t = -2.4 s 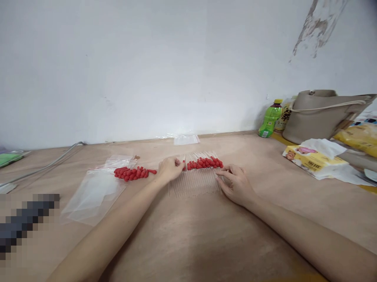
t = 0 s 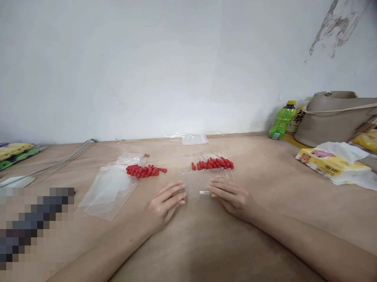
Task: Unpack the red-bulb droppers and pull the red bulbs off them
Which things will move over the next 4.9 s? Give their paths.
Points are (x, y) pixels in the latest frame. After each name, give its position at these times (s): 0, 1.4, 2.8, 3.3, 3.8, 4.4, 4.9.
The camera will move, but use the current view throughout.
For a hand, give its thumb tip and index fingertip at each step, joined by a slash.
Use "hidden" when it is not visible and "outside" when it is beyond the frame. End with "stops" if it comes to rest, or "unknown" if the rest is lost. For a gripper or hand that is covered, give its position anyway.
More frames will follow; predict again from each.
red dropper bulb: (194, 166) (194, 166) (187, 195) (191, 201) (188, 204) (141, 152) hidden
clear glass dropper tube: hidden hidden (198, 196) (198, 201) (199, 203) (219, 176) hidden
left hand: (180, 200)/(187, 195) (191, 162)/(184, 165) (188, 200)/(191, 194) (191, 204)/(196, 198) (187, 205)/(191, 202) (142, 154)/(141, 151) (144, 159)/(137, 166)
right hand: (217, 197)/(207, 191) (208, 186)/(209, 183) (201, 200)/(197, 194) (201, 202)/(196, 200) (209, 202)/(201, 201) (222, 176)/(218, 176) (213, 182)/(213, 180)

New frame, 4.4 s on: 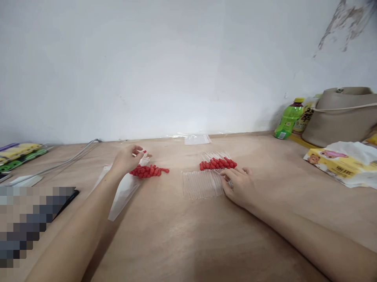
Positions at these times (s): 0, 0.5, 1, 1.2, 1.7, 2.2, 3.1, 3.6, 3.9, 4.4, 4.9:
red dropper bulb: hidden hidden hidden hidden (199, 163) (187, 194) (194, 200) (193, 200) (176, 186) (139, 158) hidden
clear glass dropper tube: hidden hidden hidden hidden hidden (203, 191) (201, 199) (202, 201) (217, 178) (226, 178) hidden
left hand: (145, 153)/(143, 151) (146, 158)/(139, 166) (182, 166)/(180, 168) (201, 170)/(196, 170) (200, 164)/(195, 169) (181, 197)/(183, 197) (194, 203)/(197, 197) (193, 202)/(198, 198) (173, 186)/(178, 182) (148, 160)/(145, 158) (150, 152)/(149, 155)
right hand: (225, 176)/(221, 176) (217, 183)/(217, 181) (216, 181)/(217, 178) (218, 181)/(218, 178) (218, 180)/(217, 179) (209, 196)/(206, 179) (204, 202)/(197, 197) (208, 203)/(199, 200) (225, 184)/(217, 179) (231, 177)/(227, 177) (225, 180)/(223, 179)

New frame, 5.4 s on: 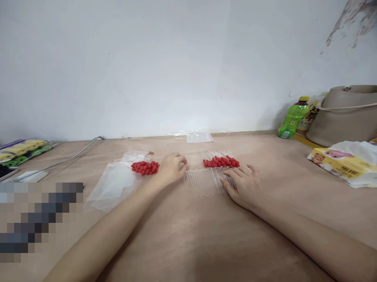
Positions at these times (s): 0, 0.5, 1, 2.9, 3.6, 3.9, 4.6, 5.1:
red dropper bulb: hidden (205, 162) (186, 164) (185, 196) (141, 150) hidden hidden hidden
clear glass dropper tube: hidden hidden (198, 156) (210, 191) (223, 171) hidden hidden hidden
left hand: (186, 164)/(185, 164) (209, 166)/(202, 168) (183, 168)/(183, 168) (186, 198)/(191, 197) (142, 151)/(138, 148) (162, 161)/(161, 161) (184, 169)/(182, 164) (212, 164)/(204, 169)
right hand: (224, 178)/(224, 176) (225, 178)/(224, 177) (224, 180)/(222, 171) (222, 195)/(211, 189) (229, 173)/(221, 170) (229, 175)/(220, 174) (218, 186)/(216, 176) (222, 178)/(220, 175)

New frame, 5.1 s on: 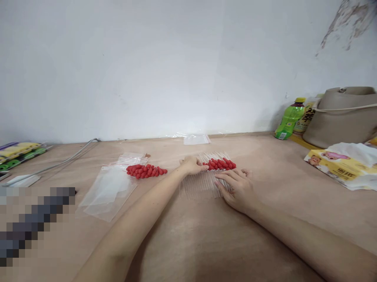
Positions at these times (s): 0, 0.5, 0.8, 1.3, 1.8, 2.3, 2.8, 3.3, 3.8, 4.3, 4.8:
red dropper bulb: (206, 164) (181, 181) (186, 199) (190, 202) (164, 178) (144, 159) (137, 160) hidden hidden hidden hidden
clear glass dropper tube: hidden (197, 174) (201, 198) (197, 202) (210, 188) (224, 177) hidden hidden hidden hidden hidden
red dropper bulb: hidden hidden hidden hidden hidden hidden hidden hidden (208, 164) (202, 161) (180, 187)
left hand: (209, 167)/(201, 172) (179, 183)/(180, 182) (181, 203)/(184, 200) (192, 204)/(196, 201) (177, 198)/(182, 197) (144, 164)/(149, 157) (146, 158)/(142, 158) (146, 153)/(147, 160) (212, 167)/(204, 167) (204, 158)/(201, 164) (175, 193)/(176, 191)
right hand: (219, 181)/(216, 178) (217, 187)/(214, 170) (207, 202)/(201, 194) (202, 205)/(197, 199) (217, 193)/(210, 191) (226, 177)/(224, 177) (216, 186)/(217, 182) (216, 184)/(217, 180) (220, 184)/(220, 186) (219, 184)/(218, 185) (214, 189)/(212, 172)

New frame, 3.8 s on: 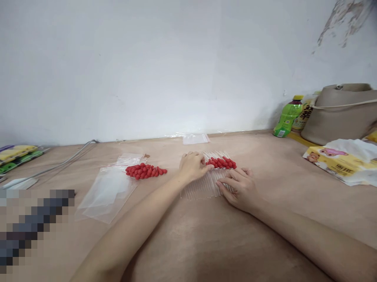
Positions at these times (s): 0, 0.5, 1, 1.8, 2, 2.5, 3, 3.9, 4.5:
red dropper bulb: (208, 163) (202, 160) (180, 187) (192, 204) (192, 205) (191, 208) (162, 170) hidden hidden
clear glass dropper tube: hidden hidden (197, 178) (198, 204) (198, 205) (201, 208) (220, 173) hidden hidden
left hand: (212, 166)/(204, 166) (203, 157)/(201, 164) (175, 193)/(177, 191) (193, 207)/(198, 201) (192, 208)/(197, 204) (190, 208)/(194, 206) (160, 177)/(167, 168) (159, 166)/(156, 169) (185, 174)/(179, 170)
right hand: (220, 182)/(220, 185) (219, 183)/(219, 184) (215, 188)/(212, 171) (200, 206)/(194, 201) (202, 207)/(196, 206) (209, 209)/(202, 206) (223, 173)/(217, 170) (208, 188)/(211, 180) (209, 187)/(211, 180)

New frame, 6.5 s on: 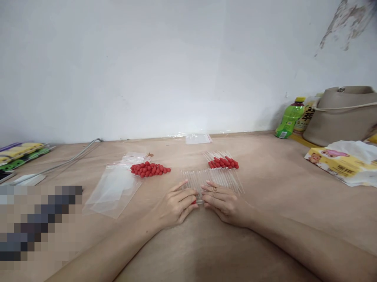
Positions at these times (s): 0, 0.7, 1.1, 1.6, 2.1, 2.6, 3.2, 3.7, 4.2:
red dropper bulb: (194, 202) (171, 177) (158, 164) (133, 153) (135, 162) hidden hidden hidden hidden
clear glass dropper tube: (201, 202) (209, 194) (211, 179) (199, 178) hidden hidden hidden hidden hidden
glass dropper with red bulb: hidden hidden hidden hidden hidden hidden (216, 159) (212, 155) (192, 189)
left hand: (195, 205)/(199, 202) (184, 199)/(189, 199) (156, 169)/(161, 161) (134, 154)/(129, 150) (139, 158)/(137, 163) (139, 151)/(137, 153) (219, 162)/(214, 159) (213, 156)/(211, 153) (180, 197)/(183, 188)
right hand: (207, 204)/(201, 201) (223, 199)/(211, 194) (217, 184)/(210, 178) (202, 177)/(204, 183) (194, 189)/(201, 188) (202, 185)/(206, 184) (218, 189)/(222, 196) (218, 190)/(220, 195) (207, 196)/(203, 179)

